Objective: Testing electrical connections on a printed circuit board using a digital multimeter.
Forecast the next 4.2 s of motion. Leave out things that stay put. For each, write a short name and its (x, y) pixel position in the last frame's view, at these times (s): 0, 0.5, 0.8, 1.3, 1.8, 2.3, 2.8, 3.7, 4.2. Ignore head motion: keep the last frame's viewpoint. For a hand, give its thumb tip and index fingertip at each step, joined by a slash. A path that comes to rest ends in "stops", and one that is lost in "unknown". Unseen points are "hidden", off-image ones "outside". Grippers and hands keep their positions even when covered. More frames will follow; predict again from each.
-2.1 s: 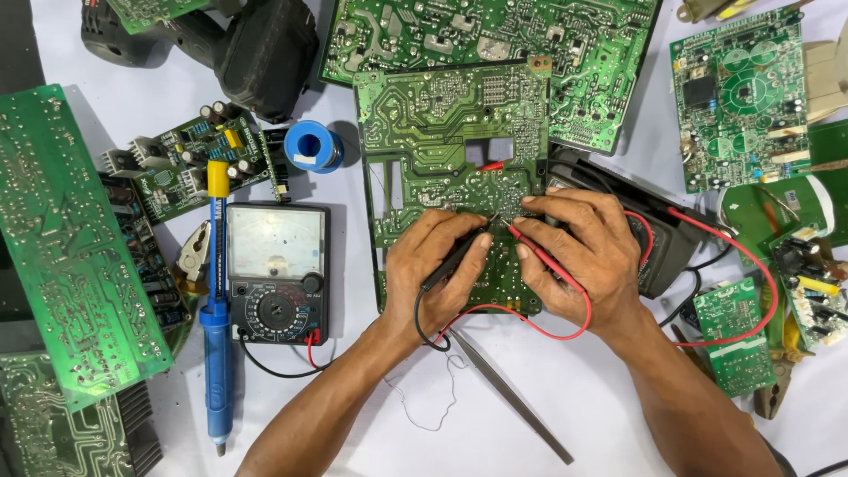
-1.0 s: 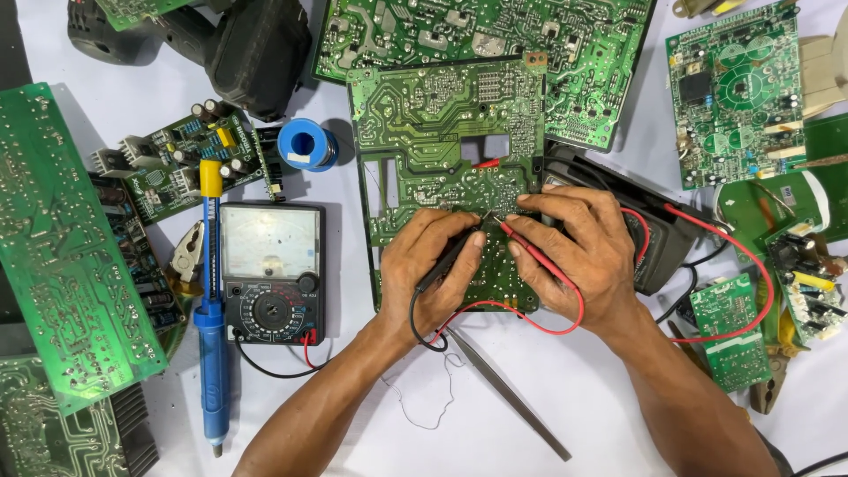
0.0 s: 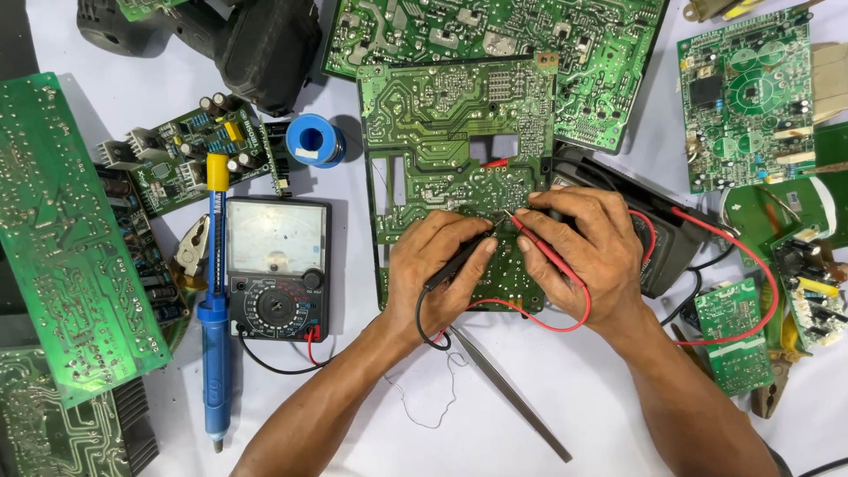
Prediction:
left hand: (492, 239)/(490, 225) (489, 237)/(490, 225) (487, 228)/(486, 216) (488, 223)/(490, 213) (490, 225)/(490, 213) (483, 224)/(483, 212) (485, 223)/(483, 211) (482, 228)/(484, 218) (488, 232)/(487, 220)

